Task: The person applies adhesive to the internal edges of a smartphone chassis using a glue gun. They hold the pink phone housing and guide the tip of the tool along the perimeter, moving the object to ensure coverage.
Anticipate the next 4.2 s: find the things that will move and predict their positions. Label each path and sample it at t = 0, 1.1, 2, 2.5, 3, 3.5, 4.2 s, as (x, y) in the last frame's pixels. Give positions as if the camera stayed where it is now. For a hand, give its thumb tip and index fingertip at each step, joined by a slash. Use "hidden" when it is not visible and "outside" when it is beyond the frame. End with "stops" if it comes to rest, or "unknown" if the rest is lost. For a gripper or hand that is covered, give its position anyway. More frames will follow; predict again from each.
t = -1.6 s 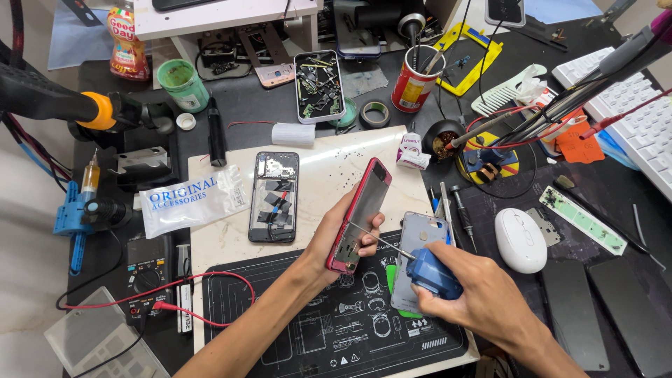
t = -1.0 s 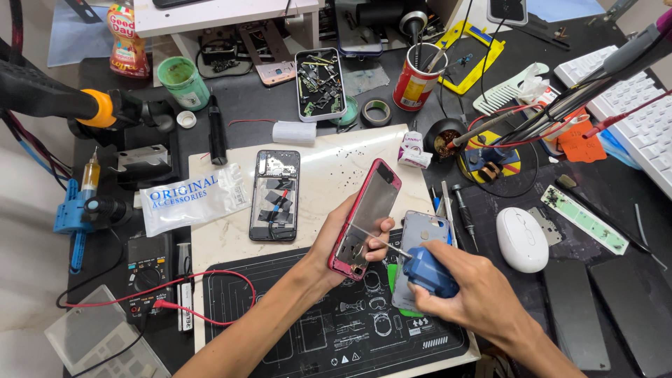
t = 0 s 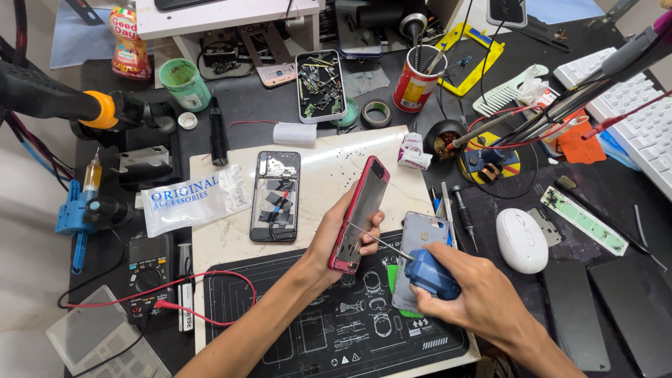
pink phone housing: (359, 215) (379, 230) (401, 260) (400, 267) (399, 270) (413, 263) (427, 259)
blue electric tool with thin metal tip: (432, 274) (447, 278) (445, 283) (444, 288) (441, 289) (446, 288) (473, 285)
left hand: (356, 183)/(377, 204) (375, 213)/(406, 213) (392, 206)/(395, 202) (382, 199)/(385, 199) (367, 192)/(372, 189) (362, 191)/(366, 190) (357, 190)/(348, 197)
right hand: (418, 293)/(423, 249) (442, 265)/(414, 244) (440, 262)/(402, 259) (433, 267)/(400, 267) (430, 268)/(399, 268) (428, 277)/(410, 257) (464, 263)/(430, 259)

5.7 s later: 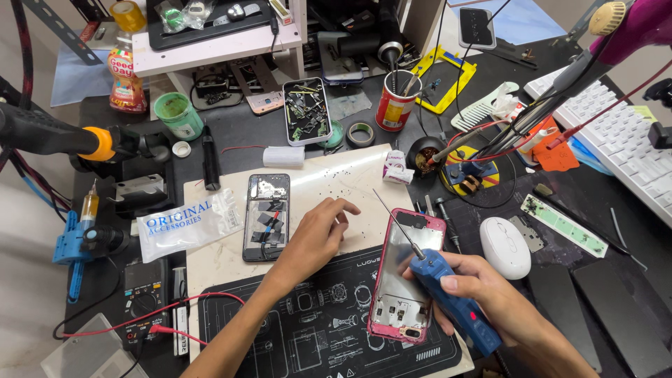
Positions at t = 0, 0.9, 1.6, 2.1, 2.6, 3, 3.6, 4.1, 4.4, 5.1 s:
pink phone housing: (406, 275) (401, 269) (342, 225) stops
blue electric tool with thin metal tip: (454, 297) (446, 295) (429, 277) (417, 284) (411, 289) (413, 286) (410, 291) (410, 292) (411, 291) (416, 286)
left hand: (343, 224)/(356, 212) (364, 221)/(401, 252) (333, 192)/(359, 218) (338, 195)/(361, 212) (337, 196)/(356, 217) (338, 196)/(358, 217) (336, 194)/(357, 215) (333, 192)/(360, 211) (334, 192)/(359, 214) (339, 195)/(359, 211)
right hand: (445, 279)/(408, 277) (451, 273)/(407, 270) (412, 296)/(418, 247) (402, 302)/(409, 254) (399, 309)/(403, 268) (401, 304)/(406, 261) (398, 309)/(402, 266) (397, 313)/(401, 267) (398, 311)/(403, 266) (402, 305)/(411, 260)

